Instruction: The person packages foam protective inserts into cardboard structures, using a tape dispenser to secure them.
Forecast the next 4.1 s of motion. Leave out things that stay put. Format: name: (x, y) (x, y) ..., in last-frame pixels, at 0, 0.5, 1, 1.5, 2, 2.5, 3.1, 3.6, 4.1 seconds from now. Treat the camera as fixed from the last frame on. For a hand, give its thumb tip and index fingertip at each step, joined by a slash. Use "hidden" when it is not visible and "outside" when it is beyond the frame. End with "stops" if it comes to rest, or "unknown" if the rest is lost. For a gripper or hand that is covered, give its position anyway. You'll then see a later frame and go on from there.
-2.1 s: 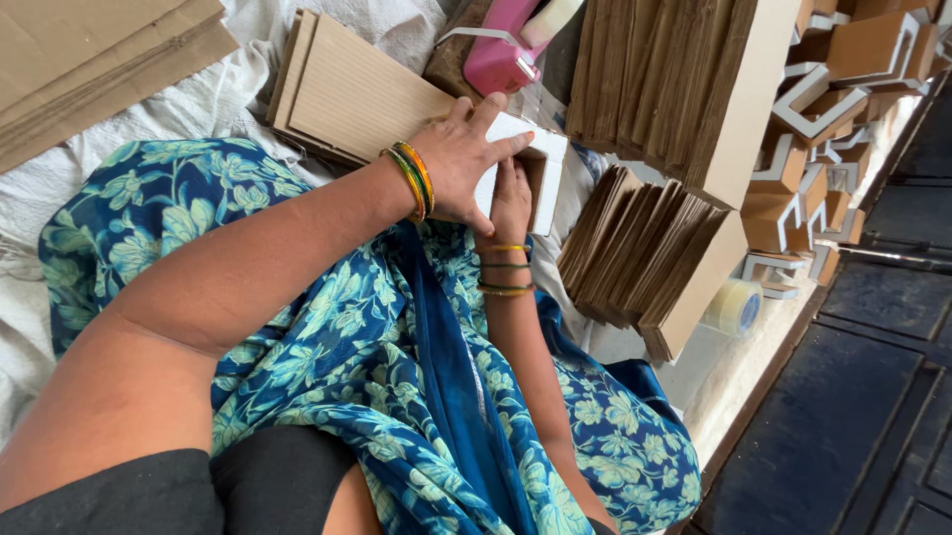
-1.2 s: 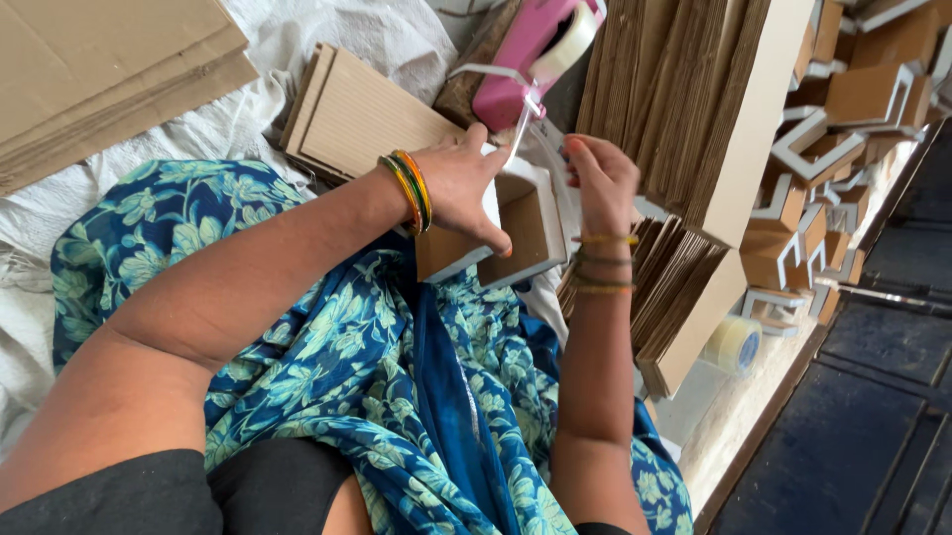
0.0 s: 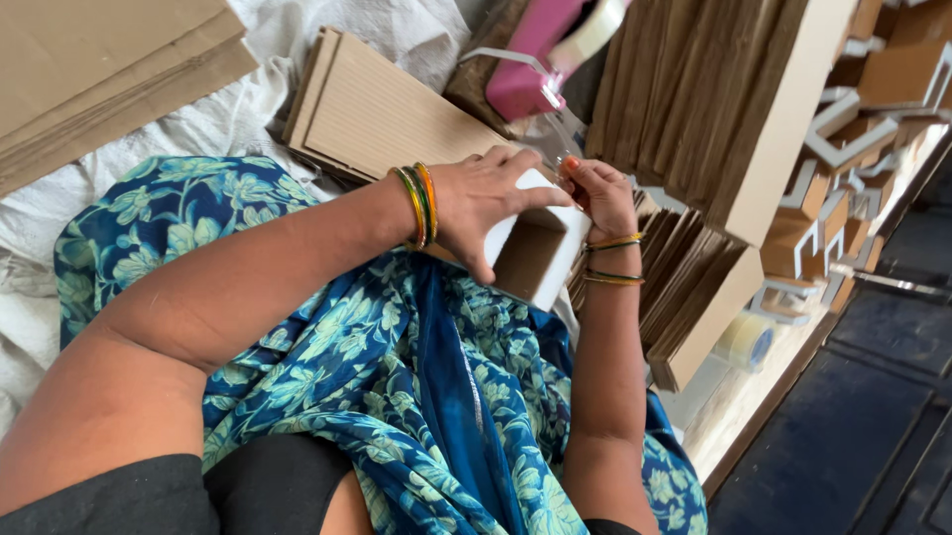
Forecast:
cardboard-wrapped U-shaped foam insert: (528, 241) (503, 261) (506, 269) (514, 261) (502, 259) (503, 251) (540, 212) (531, 184) (588, 181)
left hand: (478, 281)/(569, 200) (507, 260)/(535, 184) (516, 244)/(518, 194) (522, 237)/(520, 191) (513, 224)/(510, 184) (517, 218)/(509, 177) (517, 160)/(486, 130) (469, 162)/(460, 143) (464, 119)/(455, 114)
right hand: (568, 166)/(562, 167) (533, 206)/(533, 189) (549, 213)/(524, 224) (603, 180)/(611, 141) (556, 191)/(567, 170) (522, 215)/(530, 200) (687, 223)/(724, 199) (582, 248)/(601, 190) (650, 248)/(662, 226)

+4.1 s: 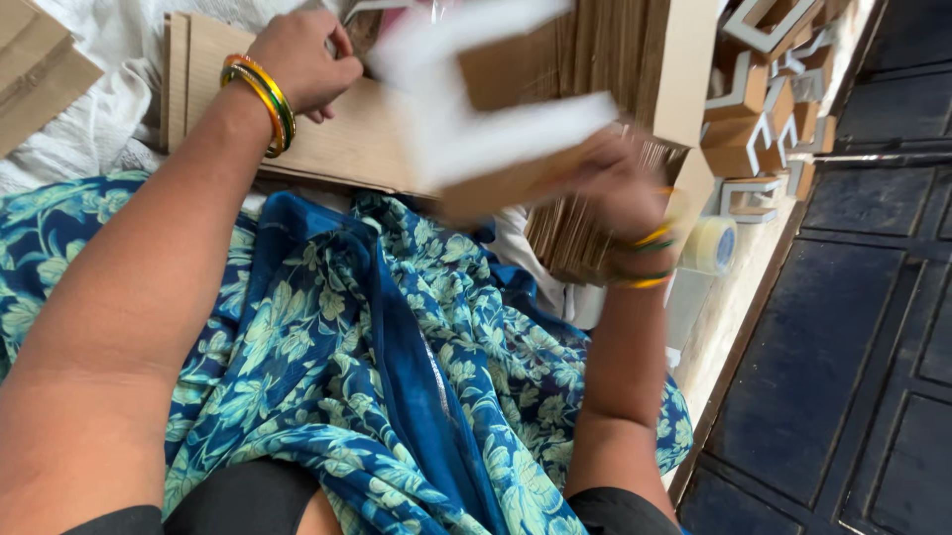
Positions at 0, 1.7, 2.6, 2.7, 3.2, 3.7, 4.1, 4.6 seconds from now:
white U-shaped foam insert: hidden outside (446, 115) (446, 114) (426, 98) (368, 60) stops
long cardboard sheet: (335, 126) (335, 126) (335, 126) (335, 126) (319, 79) (446, 135) stops
left hand: (352, 66)/(344, 62) (258, 84)/(241, 22) (226, 8)/outside outside (344, 17)/(313, 4) (317, 36)/(292, 0) (288, 34)/(271, 32) (287, 37)/(270, 14)
right hand: (581, 163)/(588, 136) (498, 197)/(516, 167) (452, 154)/(461, 140) (452, 153)/(458, 141) (431, 138)/(446, 125) (505, 140)/(489, 122) (487, 154)/(493, 140) (462, 156)/(488, 134)

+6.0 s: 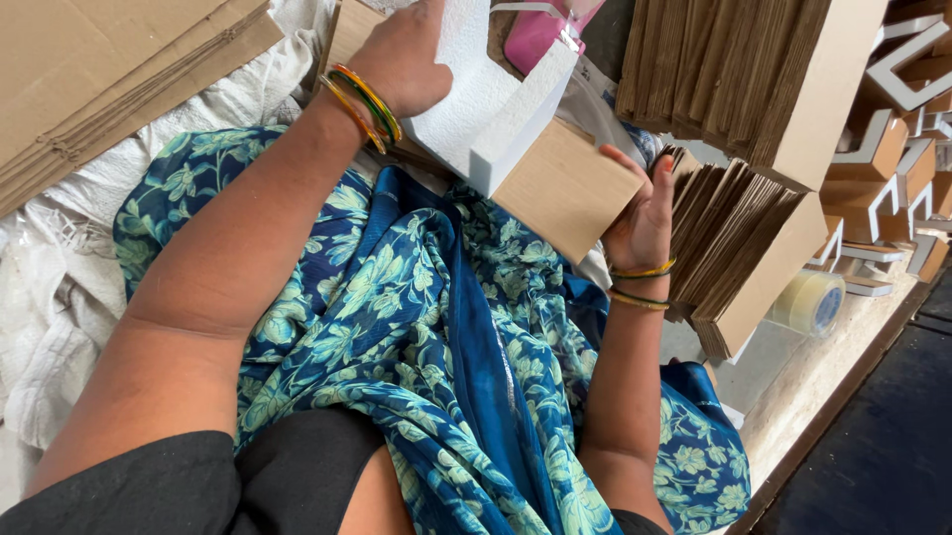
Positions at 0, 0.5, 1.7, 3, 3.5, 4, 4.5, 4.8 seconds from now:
white U-shaped foam insert: (488, 101) (513, 114) (511, 143) (502, 137) stops
long cardboard sheet: (550, 181) (554, 156) stops
short creased cardboard strip: hidden hidden (782, 239) (750, 224) (736, 221) (696, 211) (685, 207) (685, 203)
left hand: (434, 65)/(442, 1) (514, 122)/(494, 14) (469, 211)/(514, 112) (462, 208)/(512, 110) (460, 209)/(506, 112) stops
right hand: (661, 161)/(602, 152) (544, 182)/(550, 161) (746, 226)/(801, 235) (777, 269)/(794, 275) (739, 254)/(763, 262) (753, 243)/(762, 239) (648, 223)/(698, 222) (650, 208)/(699, 218)

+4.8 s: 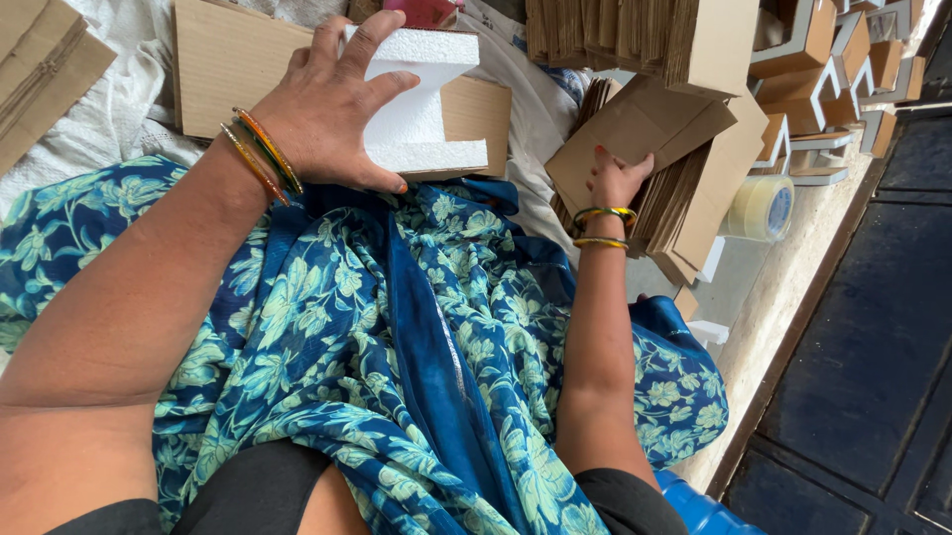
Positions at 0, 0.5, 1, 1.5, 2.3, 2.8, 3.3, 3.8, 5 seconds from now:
white U-shaped foam insert: (412, 104) (411, 102) (414, 105) (413, 107) (411, 105) (388, 126) (381, 109) (381, 107) (400, 123)
short creased cardboard strip: (635, 138) (638, 135) (636, 138) (629, 151) (612, 160) (491, 133) (441, 102) (436, 86) (450, 52)
left hand: (387, 194)/(404, 82) (386, 194)/(403, 82) (387, 195)/(406, 83) (384, 194)/(406, 79) (386, 191)/(416, 63) (388, 197)/(433, 36) (388, 187)/(423, 66) (391, 185)/(423, 84) (389, 186)/(422, 75)
right hand: (600, 150)/(652, 151) (595, 140)/(644, 150) (612, 150)/(647, 155) (630, 166)/(625, 181) (618, 179)/(613, 189) (528, 183)/(533, 161) (441, 280)/(458, 175) (492, 213)/(438, 167) (455, 160)/(415, 132)

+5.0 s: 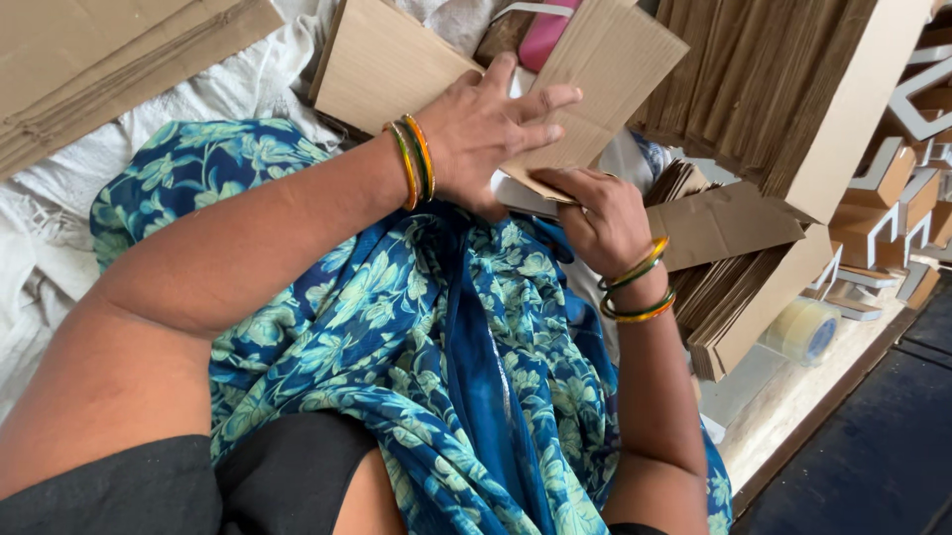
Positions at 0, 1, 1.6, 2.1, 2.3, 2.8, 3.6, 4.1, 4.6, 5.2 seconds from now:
short creased cardboard strip: (588, 111) (529, 174) (531, 148) (528, 151) (526, 150) (523, 154) (525, 155) (516, 155) (528, 152) (516, 160)
left hand: (488, 207)/(550, 122) (483, 216)/(577, 86) (475, 116)/(495, 73) (487, 139)/(500, 63) (498, 131)/(502, 52) (461, 119)/(499, 63) (493, 127)/(499, 61) (481, 111)/(496, 80) (512, 133)/(499, 65) (489, 117)/(499, 79)
right hand: (565, 201)/(537, 168) (508, 181)/(491, 168) (574, 188)/(556, 167) (565, 152)/(560, 155) (563, 155)/(558, 163) (560, 155)/(551, 169) (553, 151)/(548, 163) (548, 161)/(550, 164) (529, 151)/(538, 130) (544, 154)/(540, 147)

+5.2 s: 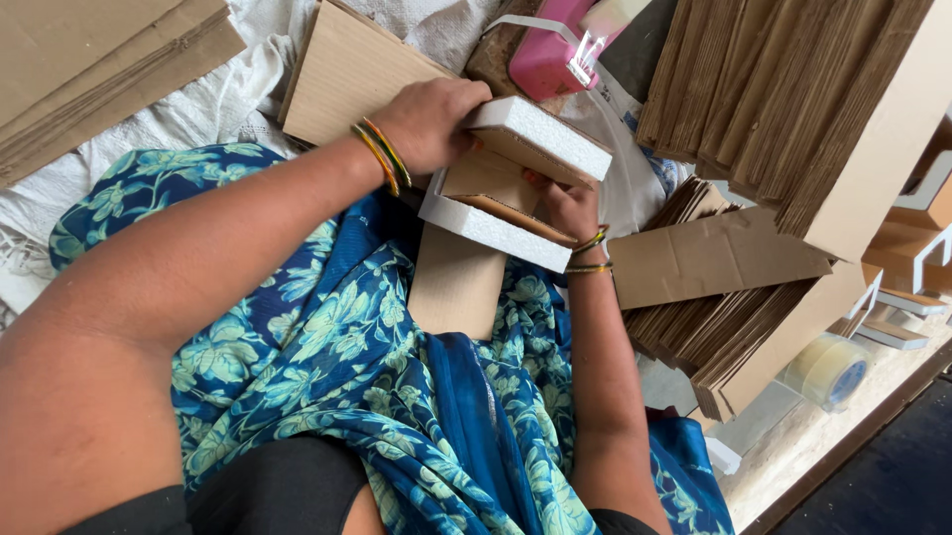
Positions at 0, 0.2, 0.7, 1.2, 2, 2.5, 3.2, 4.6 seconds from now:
white U-shaped foam insert: (509, 181) (507, 181) (491, 200) (489, 195) (461, 173) (476, 184) (471, 186) (498, 185)
long cardboard sheet: (458, 275) (457, 277) (440, 277) (431, 270) (403, 250) (414, 257) (412, 262) (435, 275)
short creased cardboard strip: (506, 184) (504, 181) (496, 202) (501, 196) (500, 188) (490, 194) (490, 203) (502, 191)
left hand: (475, 144)/(484, 106) (465, 147)/(493, 96) (500, 165)/(532, 126) (505, 123)/(509, 115) (510, 123)/(523, 123) (510, 137)/(529, 119) (521, 170)/(539, 118) (480, 151)/(518, 110)
right hand: (537, 175)/(533, 168) (532, 178)/(529, 168) (524, 171)/(526, 155) (532, 162)/(553, 122) (599, 69)/(586, 62) (532, 172)/(523, 174) (544, 151)/(541, 133) (528, 183)/(528, 180)

